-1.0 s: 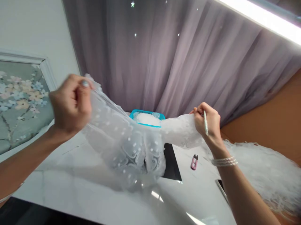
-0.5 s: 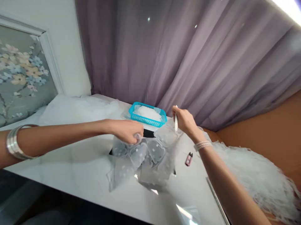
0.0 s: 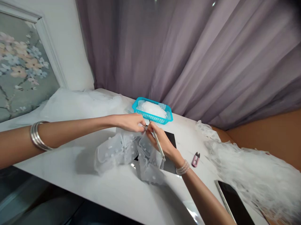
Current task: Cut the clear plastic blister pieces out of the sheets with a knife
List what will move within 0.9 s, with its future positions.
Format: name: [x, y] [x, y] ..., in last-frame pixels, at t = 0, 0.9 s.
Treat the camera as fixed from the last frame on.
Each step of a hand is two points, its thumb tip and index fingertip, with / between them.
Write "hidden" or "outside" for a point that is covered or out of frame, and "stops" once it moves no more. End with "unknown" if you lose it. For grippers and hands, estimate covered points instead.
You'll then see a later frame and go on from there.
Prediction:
white pen-style craft knife: [158, 143] [192, 140]
clear plastic blister sheet: [134, 153] [152, 153]
right hand: [148, 134]/[152, 134] [184, 128]/[189, 130]

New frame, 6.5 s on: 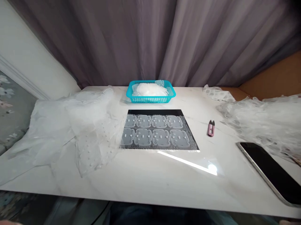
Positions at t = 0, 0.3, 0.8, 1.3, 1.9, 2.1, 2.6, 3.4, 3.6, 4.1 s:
white pen-style craft knife: hidden hidden [230, 156] [190, 114] [184, 115] [182, 115] [178, 117] [161, 121] [210, 107] [222, 104]
clear plastic blister piece: hidden hidden hidden hidden hidden hidden hidden hidden [185, 112] [187, 105]

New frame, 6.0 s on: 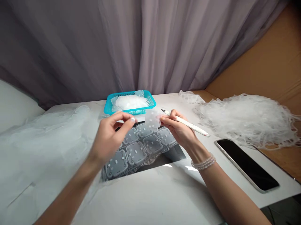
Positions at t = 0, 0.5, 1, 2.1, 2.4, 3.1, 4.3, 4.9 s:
white pen-style craft knife: [186, 123] [190, 120] [192, 122] [198, 120] [193, 117] [189, 132] [151, 123] [149, 125]
clear plastic blister piece: [152, 120] [156, 115] [157, 115] [137, 123] [116, 95] hidden hidden hidden
right hand: [161, 118]/[175, 121] [168, 114]/[181, 119] [168, 114]/[181, 119] [189, 104]/[178, 109] [187, 104]/[180, 108] [169, 127]/[168, 125] [139, 125]/[141, 130] [139, 127]/[142, 133]

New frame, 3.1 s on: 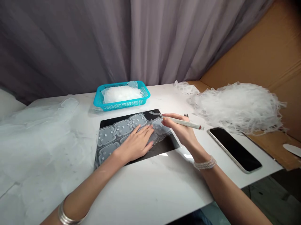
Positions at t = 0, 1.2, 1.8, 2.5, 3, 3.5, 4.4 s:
white pen-style craft knife: [182, 122] [145, 114] [143, 117] [132, 133] [181, 93] [153, 95] [154, 109]
clear plastic blister sheet: [129, 139] [133, 141] [131, 142] [134, 143] [134, 141] [131, 144] [133, 140]
clear plastic blister piece: hidden hidden hidden hidden [156, 103] [135, 121] [124, 111]
left hand: [153, 141]/[155, 130] [136, 135]/[135, 126] [134, 135]/[134, 126] [133, 136]/[133, 123] [133, 136]/[134, 123] unknown
right hand: [163, 117]/[162, 116] [132, 117]/[135, 122] [133, 119]/[135, 125] [133, 125]/[129, 126] [168, 95]/[166, 95] [133, 96]/[131, 104] [149, 107]/[154, 106]

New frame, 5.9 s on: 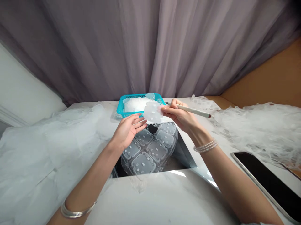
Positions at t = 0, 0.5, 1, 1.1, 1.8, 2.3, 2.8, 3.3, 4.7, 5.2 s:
white pen-style craft knife: [189, 109] [191, 110] [180, 115] [180, 115] [157, 107] [150, 134] [145, 137] [141, 152] [156, 140] [165, 129]
clear plastic blister sheet: [149, 150] [149, 150] [149, 150] [149, 150] [149, 150] [144, 154] [145, 153] [148, 146] [149, 156] [149, 152]
clear plastic blister piece: [153, 112] [149, 119] [146, 119] [147, 118] hidden hidden hidden hidden hidden hidden
clear plastic blister piece: hidden hidden hidden hidden hidden hidden hidden hidden [142, 153] [126, 139]
left hand: [141, 115]/[144, 112] [133, 106]/[149, 110] [130, 107]/[147, 109] [130, 107]/[146, 108] [137, 150]/[141, 140] [132, 158]/[135, 147] [131, 158]/[138, 146] [131, 158]/[135, 146] [143, 148]/[144, 151] [123, 132]/[126, 134]
right hand: [162, 108]/[176, 110] [164, 106]/[177, 109] [156, 120]/[169, 116] [156, 118]/[168, 116] [153, 99]/[155, 103] [135, 137]/[137, 141] [135, 139]/[138, 146] [133, 145]/[130, 148] [142, 137]/[152, 138] [158, 125]/[165, 127]

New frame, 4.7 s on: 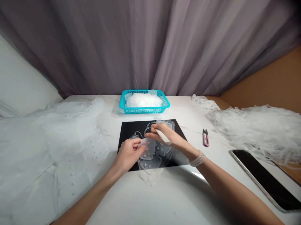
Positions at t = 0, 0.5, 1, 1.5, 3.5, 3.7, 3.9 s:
white pen-style craft knife: [162, 136] [170, 125] [171, 128] [173, 127] [162, 98] [153, 102] [166, 162]
clear plastic blister sheet: [155, 151] [153, 147] [150, 150] [150, 150] [150, 150] [150, 150] [144, 149]
clear plastic blister piece: [147, 148] [133, 134] [135, 138] [137, 136] [153, 89] hidden hidden
left hand: [149, 143]/[149, 146] [130, 126]/[132, 128] [130, 129]/[134, 131] [125, 125]/[133, 131] [129, 137]/[132, 132] [134, 153]/[138, 141] [138, 158]/[144, 145]
right hand: [148, 132]/[159, 133] [163, 121]/[170, 123] [144, 135]/[159, 131] [146, 133]/[163, 129] [149, 96]/[160, 99] [148, 95]/[155, 99] [151, 140]/[155, 143]

